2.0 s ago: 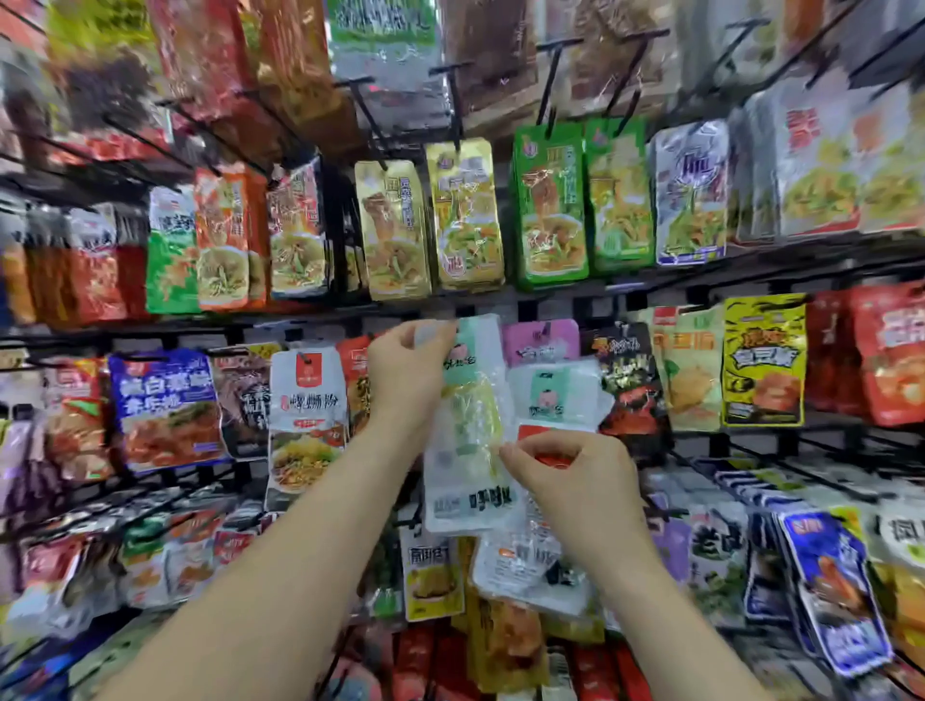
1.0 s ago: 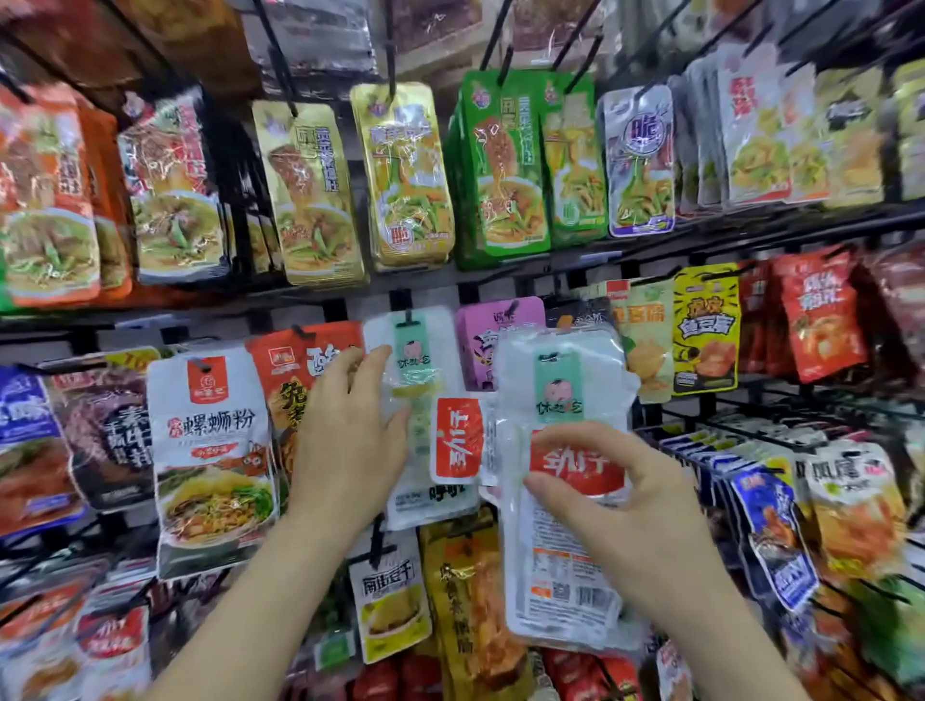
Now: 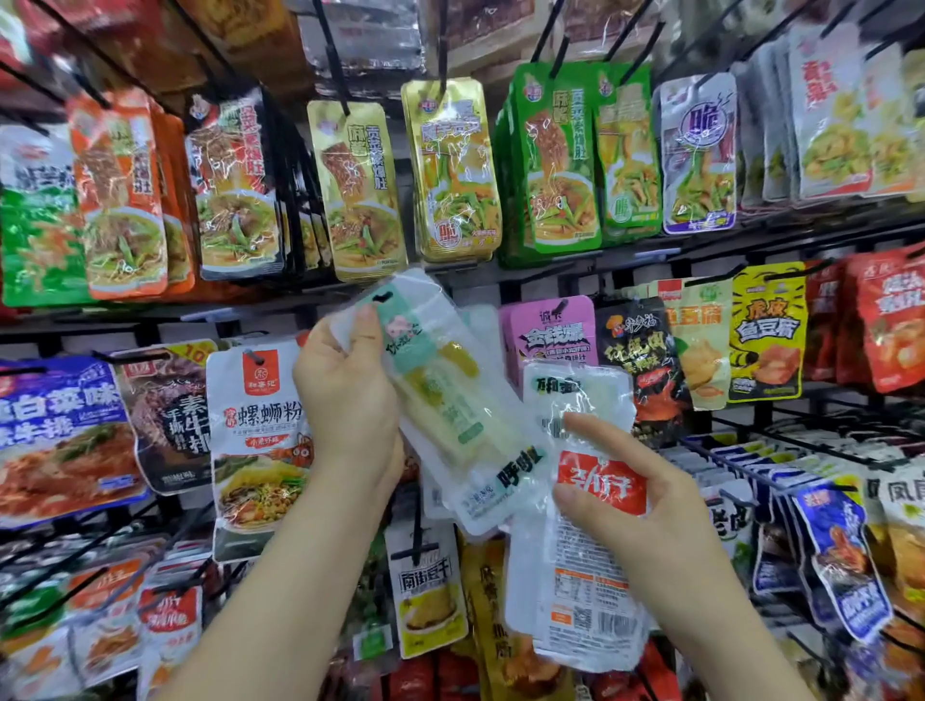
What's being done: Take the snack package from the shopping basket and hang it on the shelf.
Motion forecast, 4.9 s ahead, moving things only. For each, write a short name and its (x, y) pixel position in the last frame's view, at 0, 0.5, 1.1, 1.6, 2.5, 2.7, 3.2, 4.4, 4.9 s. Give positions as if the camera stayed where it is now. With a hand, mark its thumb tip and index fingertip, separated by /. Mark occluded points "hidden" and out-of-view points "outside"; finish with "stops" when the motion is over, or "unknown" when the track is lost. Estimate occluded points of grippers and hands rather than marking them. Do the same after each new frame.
clear snack pouch with mint-green label: (441, 400) (445, 416) (456, 416) (462, 395) stops
clear snack pouch with mint-green label: (572, 419) (588, 386) (622, 395) (571, 450) (538, 467) (589, 552) outside outside outside
small red and white fish snack packet: (490, 462) (496, 429) (529, 423) (501, 521) hidden hidden outside outside outside
small red and white fish snack packet: (596, 556) (593, 513) (650, 512) (636, 569) (582, 573) hidden hidden hidden hidden
left hand: (360, 302)/(378, 312) (437, 300)/(437, 334) (441, 319)/(412, 283) (578, 405)/(549, 353) (500, 484)/(483, 491) (545, 612)/(556, 626) outside outside outside
right hand: (553, 491)/(558, 423) (560, 445)/(555, 395) (601, 443)/(648, 344) (576, 500)/(625, 366) (590, 455)/(559, 471) (589, 475)/(563, 482) outside outside outside

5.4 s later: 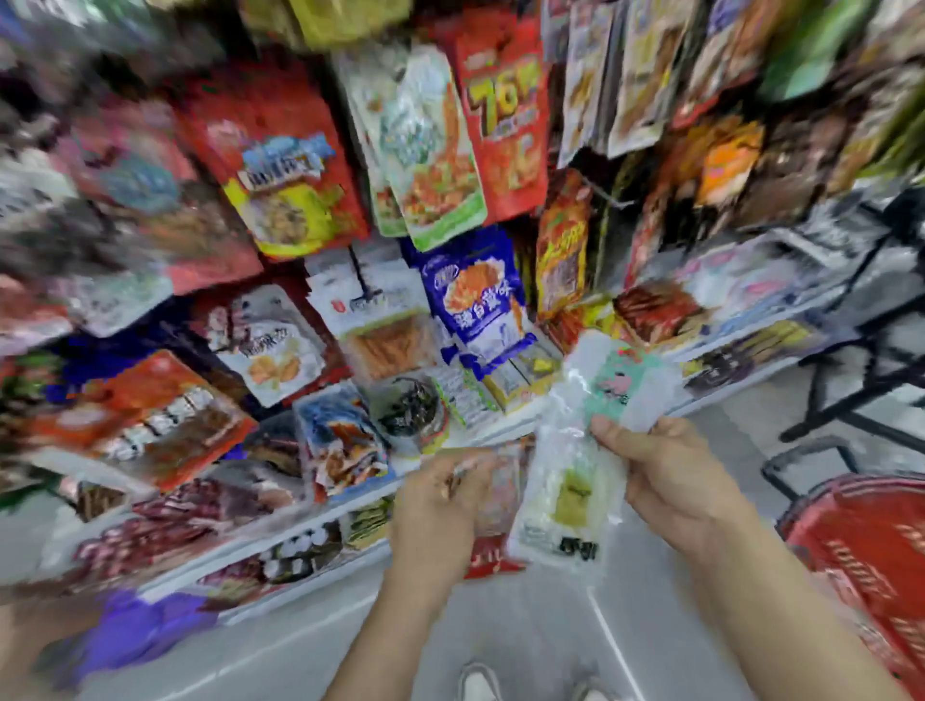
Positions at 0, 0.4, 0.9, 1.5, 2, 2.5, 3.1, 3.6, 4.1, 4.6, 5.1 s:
clear snack pouch with mint-green label: (590, 455) outside hidden hidden hidden hidden hidden hidden hidden hidden hidden
left hand: (491, 467)/(509, 474) (485, 52)/outside unknown
right hand: (589, 436)/(578, 408) outside unknown

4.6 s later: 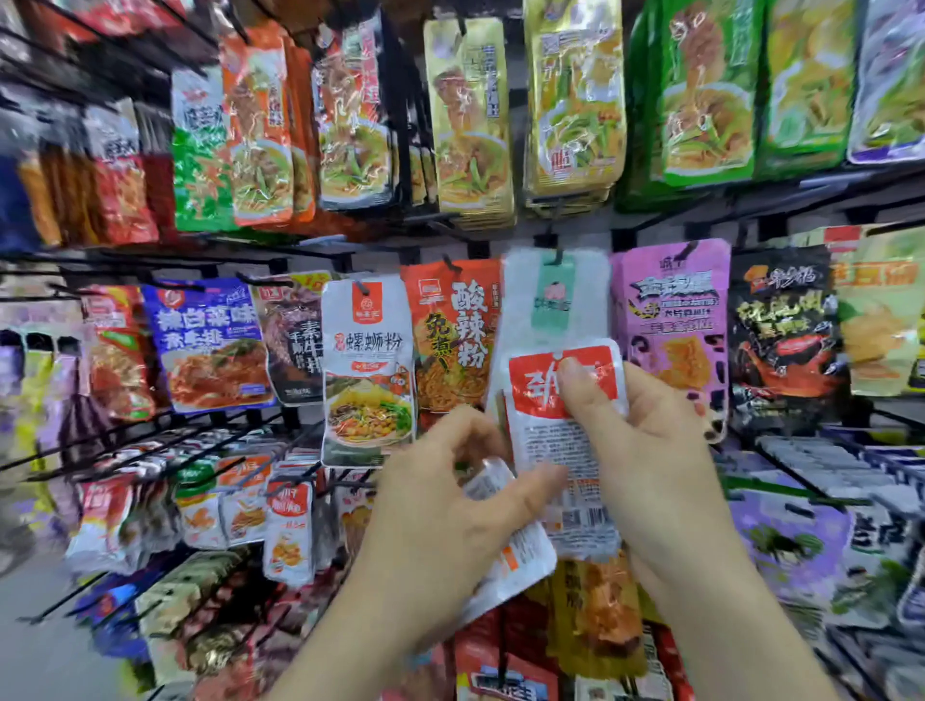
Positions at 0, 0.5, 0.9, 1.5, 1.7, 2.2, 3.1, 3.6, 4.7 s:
small red and white fish snack packet: (499, 549) outside outside outside outside outside outside outside outside
small red and white fish snack packet: (567, 448) (15, 513) outside outside outside outside outside outside outside
small red and white fish snack packet: (444, 542) (171, 588) (107, 541) (41, 492) (25, 480) (29, 396) outside outside (24, 450)
left hand: (573, 467)/(520, 462) (43, 520)/(1, 555) unknown
right hand: (567, 361)/(534, 391) (114, 536)/(152, 515) outside outside outside/(3, 453) (12, 325)/(29, 351) outside outside (47, 405)/(22, 405)

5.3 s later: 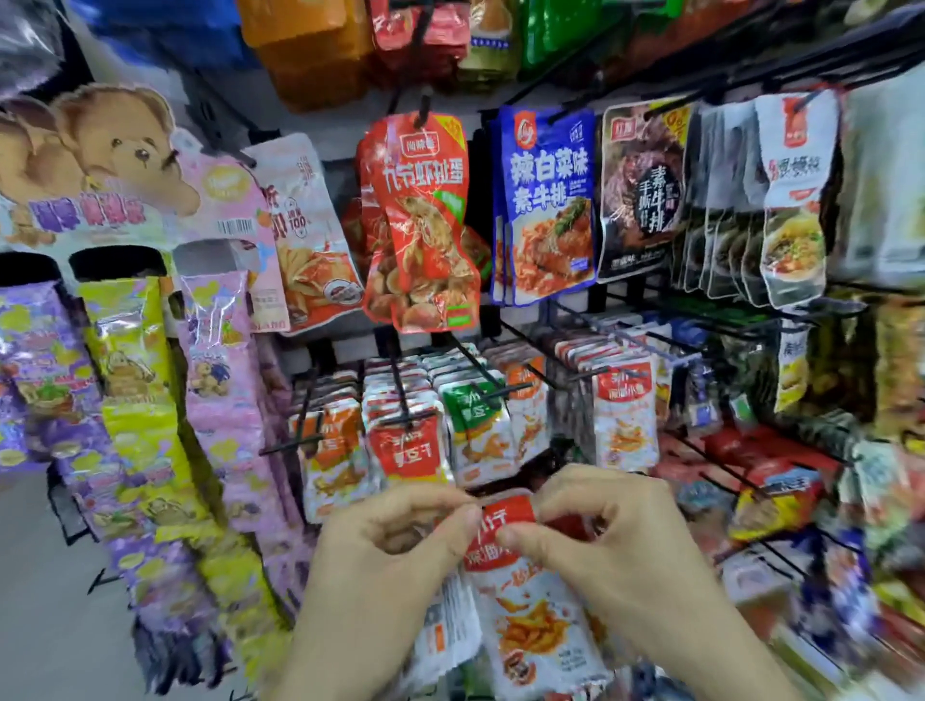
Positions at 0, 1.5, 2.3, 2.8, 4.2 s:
small red and white fish snack packet: (441, 629) (654, 437) (651, 442) (654, 434) (626, 462)
small red and white fish snack packet: (529, 600) (684, 438) (685, 447) (687, 438) (632, 408)
small red and white fish snack packet: hidden (741, 508) (750, 508) (739, 497) (716, 428)
left hand: (486, 515)/(487, 502) (645, 364)/(644, 360) (638, 370)/(635, 372) (643, 367)/(649, 361) (623, 400)/(607, 398)
right hand: (499, 534)/(520, 548) (669, 376)/(736, 421) (663, 386)/(728, 427) (663, 363)/(714, 409) (692, 407)/(688, 365)

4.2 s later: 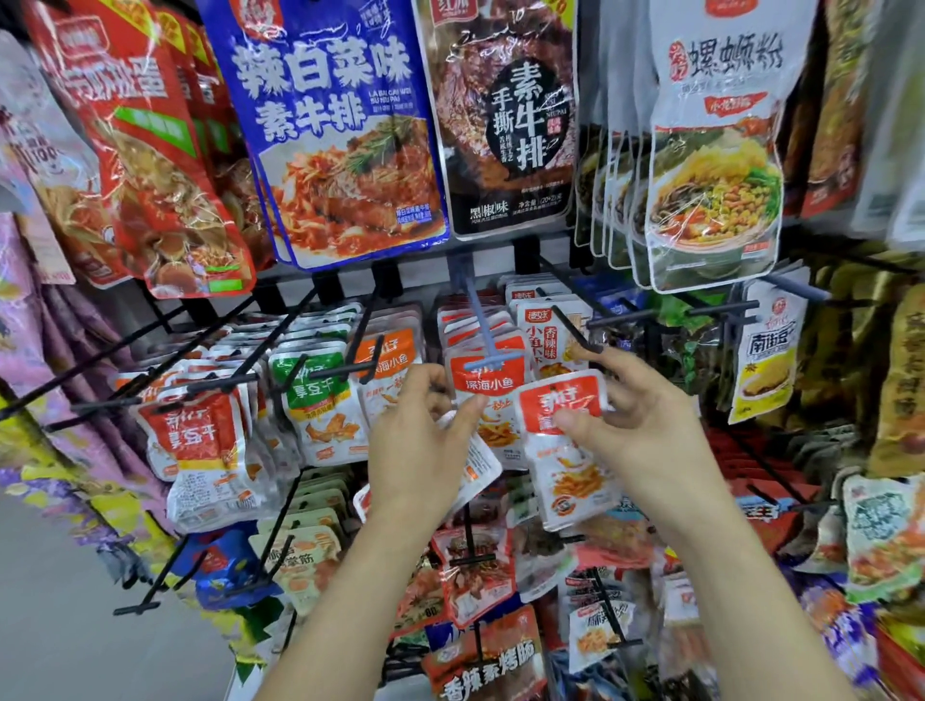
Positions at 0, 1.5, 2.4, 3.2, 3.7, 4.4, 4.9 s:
small red and white fish snack packet: (465, 470) (461, 464) (468, 542) (489, 449) (492, 444) (489, 423) (489, 409)
small red and white fish snack packet: (569, 448) (496, 415) (485, 407) hidden hidden hidden hidden
left hand: (487, 392)/(456, 390) (467, 372)/(459, 393) (437, 505)/(399, 477) (476, 370)/(482, 369) (477, 360)/(481, 365) unknown
right hand: (553, 414)/(562, 359) (497, 400)/(537, 362) (480, 502)/(470, 461) (517, 370)/(504, 375) (508, 356)/(506, 373) (525, 328)/(491, 307) (514, 310)/(493, 298)

